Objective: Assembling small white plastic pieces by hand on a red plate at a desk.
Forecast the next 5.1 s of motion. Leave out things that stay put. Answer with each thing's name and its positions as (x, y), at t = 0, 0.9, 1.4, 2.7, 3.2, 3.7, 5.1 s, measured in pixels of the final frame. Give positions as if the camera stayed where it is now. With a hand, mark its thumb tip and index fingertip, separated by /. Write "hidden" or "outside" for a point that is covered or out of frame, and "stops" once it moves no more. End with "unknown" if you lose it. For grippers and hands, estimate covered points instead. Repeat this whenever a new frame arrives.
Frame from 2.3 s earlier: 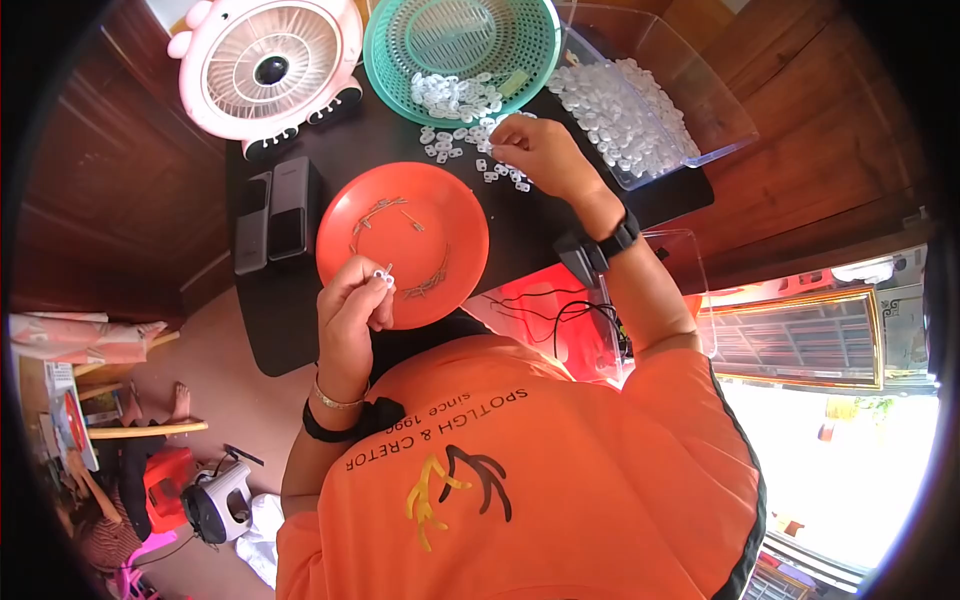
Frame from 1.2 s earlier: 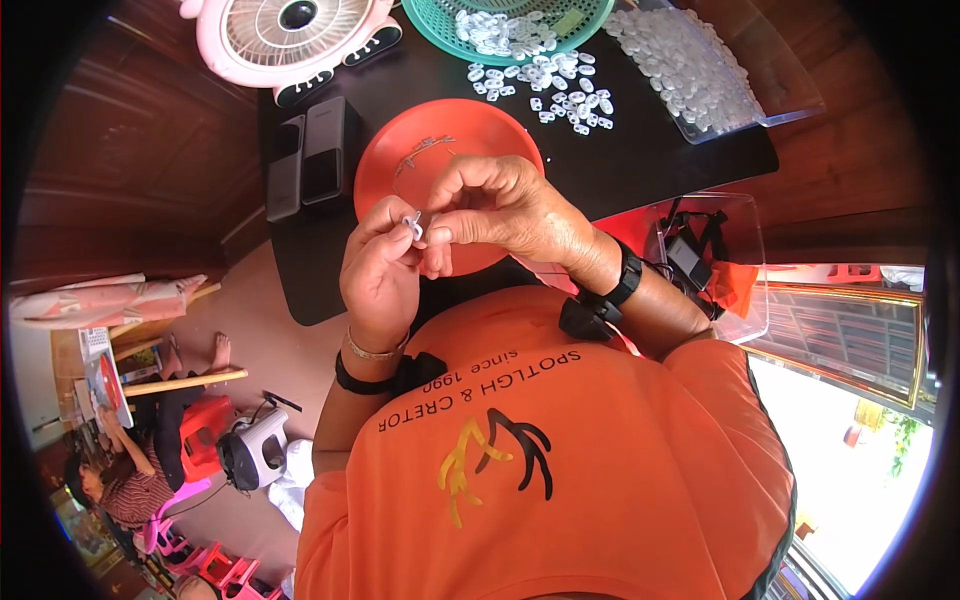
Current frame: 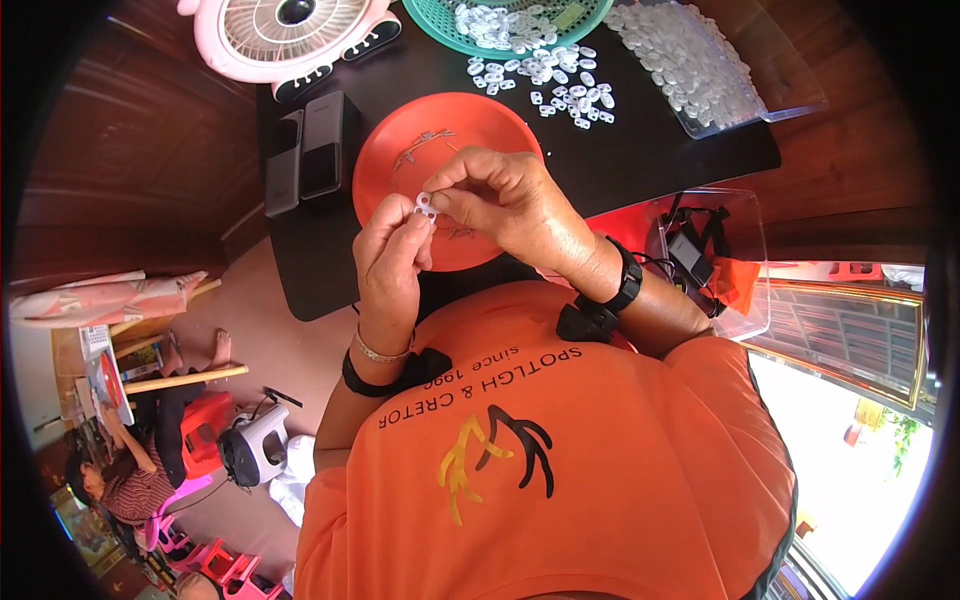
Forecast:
white plastic cord lock plunger: (426, 211) (427, 224) (431, 234) (445, 236) (455, 237) (474, 234) hidden
white oval cord lock shell: (425, 199) (428, 213) (431, 225) (445, 230) (455, 231) (475, 229) hidden
left hand: (416, 215)/(418, 238) (405, 207)/(426, 225) (401, 215)/(409, 250) (413, 228)/(432, 239) (430, 223)/(421, 258) (455, 228)/(454, 246) (323, 180)/(333, 205)
right hand: (439, 200)/(433, 196) (424, 248)/(423, 202) (428, 254)/(423, 216) (430, 269)/(428, 229) (437, 275)/(451, 234) (459, 261)/(472, 229) (682, 321)/(684, 299)

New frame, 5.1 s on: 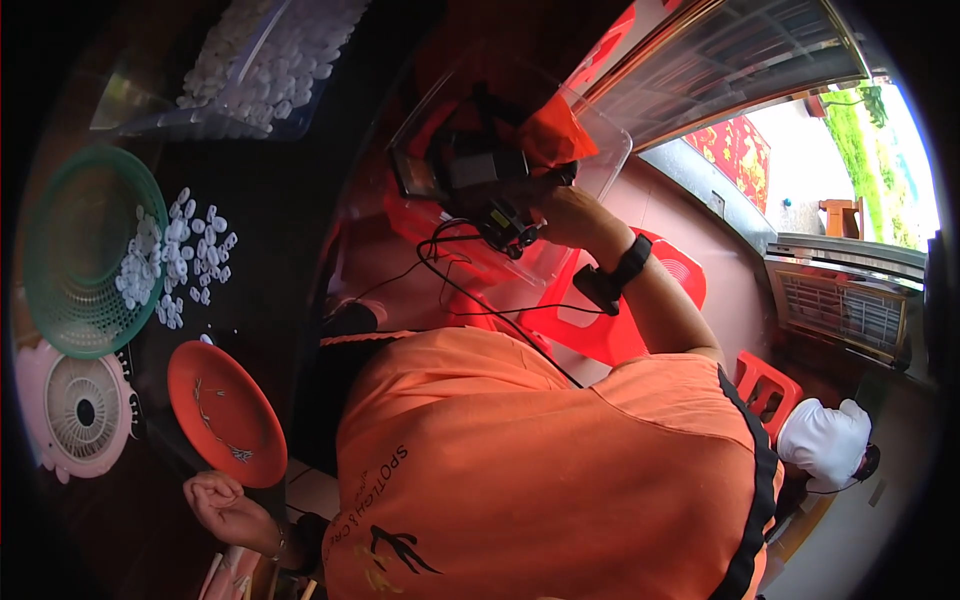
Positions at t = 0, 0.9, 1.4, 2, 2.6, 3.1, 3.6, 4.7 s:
left hand: (194, 489)/(212, 492) (185, 496)/(212, 516) (199, 506)/(224, 522) (211, 508)/(224, 507) (233, 502)/(247, 505) (224, 481)/(242, 484) (188, 478)/(208, 459) (216, 508)/(228, 502)
right hand: (538, 225)/(520, 204) (464, 203)/(444, 195) (466, 165)/(451, 153) (145, 270)/(137, 257) (186, 276)/(188, 271) (180, 274)/(185, 267) (190, 458)/(180, 471) (231, 493)/(215, 495)

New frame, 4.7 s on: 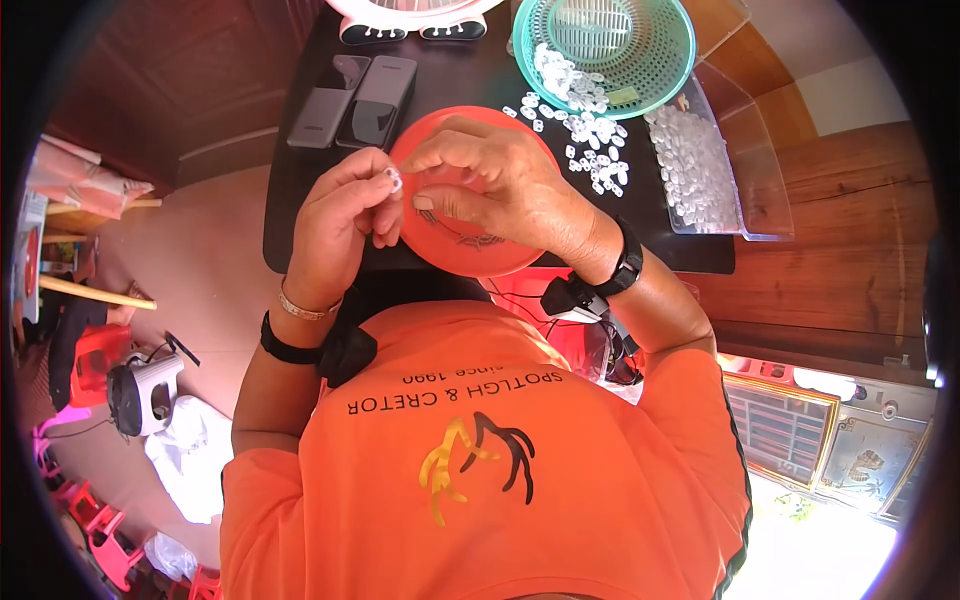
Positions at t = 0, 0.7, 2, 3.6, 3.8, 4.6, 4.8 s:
white plastic cord lock plunger: (393, 180) (395, 223) (447, 199) hidden (465, 214) (453, 218) (455, 215)
small metal spring: hidden hidden (493, 176) hidden hidden (463, 212) (465, 208)
left hand: (383, 175)/(392, 195) (391, 226)/(393, 236) (444, 199)/(443, 218) (463, 216)/(457, 235) (461, 214)/(456, 234) (449, 217)/(445, 238) (448, 214)/(447, 234)
right hand: (428, 205)/(419, 179) (436, 211)/(433, 195) (499, 159)/(490, 174) (472, 202)/(474, 218) (487, 199)/(483, 210) (578, 135)/(588, 127) (588, 129)/(588, 122)

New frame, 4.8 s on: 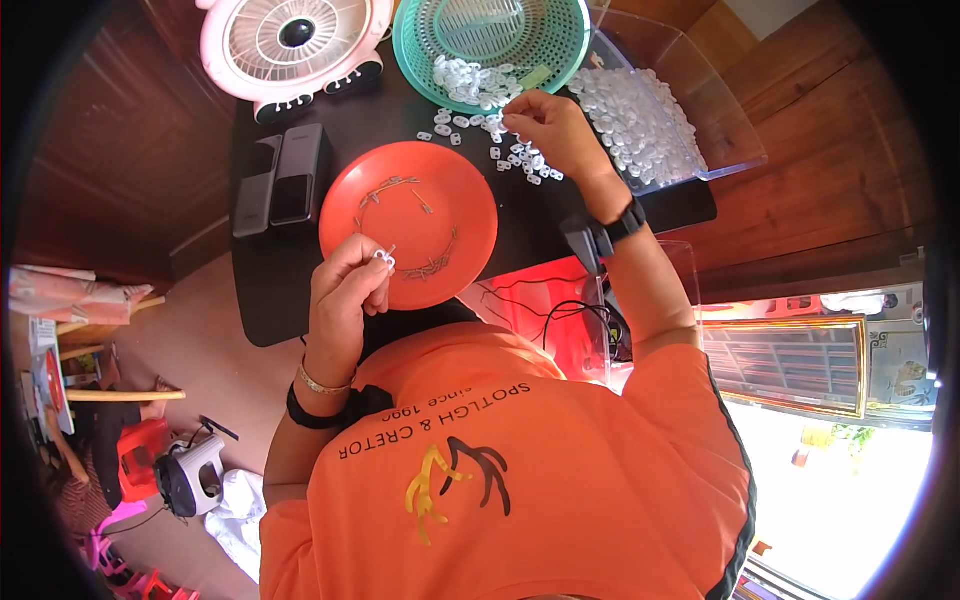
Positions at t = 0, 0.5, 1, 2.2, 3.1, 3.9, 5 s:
white oval cord lock shell: (501, 123) (404, 236) (390, 249) (404, 226) (400, 235) (401, 252) hidden
left hand: (377, 259)/(384, 277) (364, 247)/(379, 258) (355, 251)/(373, 264) unknown
right hand: (505, 124)/(505, 116) (420, 228)/(405, 219) (402, 256)/(388, 250) (421, 223)/(411, 219) (408, 263)/(403, 237) (396, 275)/(400, 244) (638, 73)/(649, 47)

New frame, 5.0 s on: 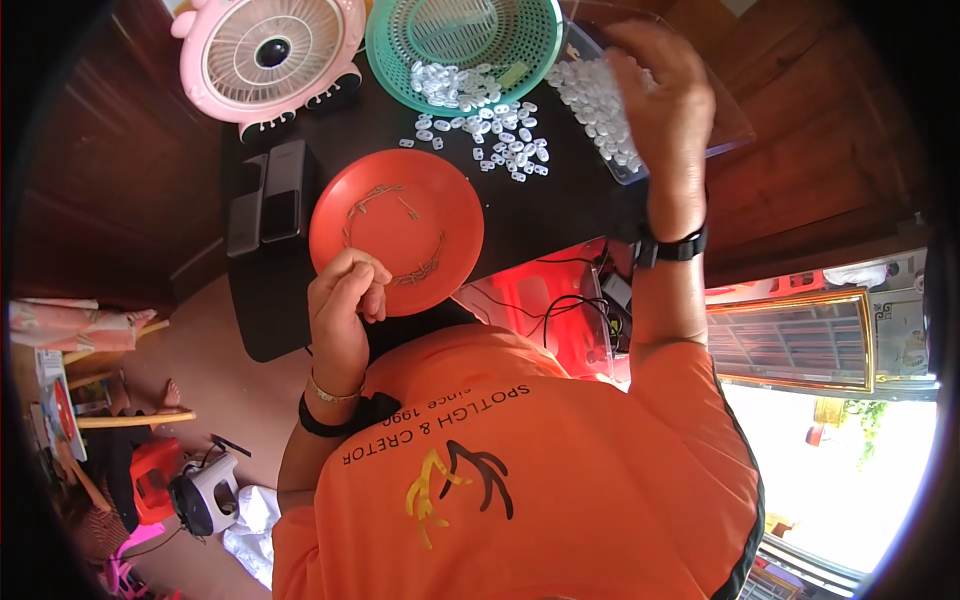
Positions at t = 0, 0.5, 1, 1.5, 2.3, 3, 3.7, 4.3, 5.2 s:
white plastic cord lock plunger: hidden hidden hidden hidden (332, 249) (320, 266) (338, 266) (355, 267) (387, 269)
left hand: (361, 263)/(383, 279) (368, 270)/(387, 288) (372, 262)/(388, 271) (390, 282)/(393, 290) (330, 249)/(344, 258) (315, 266)/(329, 281) unknown
right hand: (609, 59)/(617, 32) (477, 150)/(487, 146) (450, 160)/(452, 152) (395, 277)/(391, 271) (358, 257)/(330, 245) (426, 270)/(417, 262) (423, 261)/(421, 259) (408, 225)/(401, 225) (381, 250)/(377, 244)

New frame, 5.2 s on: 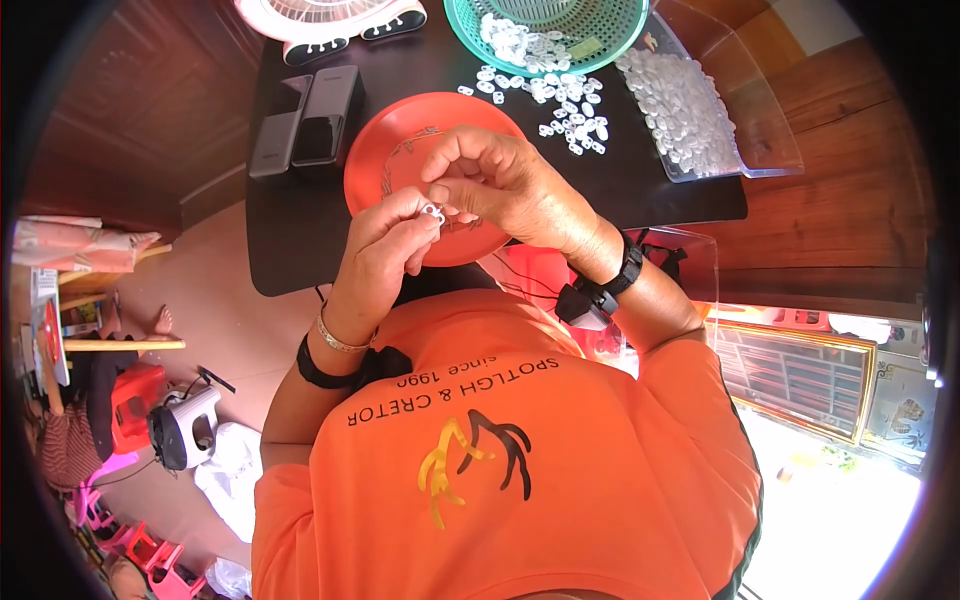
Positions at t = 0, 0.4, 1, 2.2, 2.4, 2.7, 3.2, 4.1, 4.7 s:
white plastic cord lock plunger: (432, 213) (435, 218) (418, 209) (436, 199) (426, 190) (416, 193) (418, 195) (424, 202) (433, 217)
small metal spring: hidden hidden (427, 200) (445, 189) (441, 189) (434, 188) (424, 186) hidden hidden
white oval cord lock shell: hidden hidden hidden (455, 130) (429, 162) (431, 180) (434, 174) (430, 192) (434, 204)
left hand: (429, 216)/(445, 228) (431, 222)/(439, 238) (416, 210)/(414, 239) (429, 200)/(436, 222) (420, 189)/(437, 207) (405, 193)/(423, 212) (413, 197)/(421, 217) (422, 203)/(428, 221) (420, 200)/(433, 220)
right hand: (434, 191)/(430, 183) (430, 201)/(429, 196) (482, 144)/(474, 142) (465, 118)/(452, 115) (447, 161)/(443, 151) (449, 182)/(442, 169) (453, 180)/(439, 166) (441, 209)/(434, 191) (438, 230)/(437, 198)

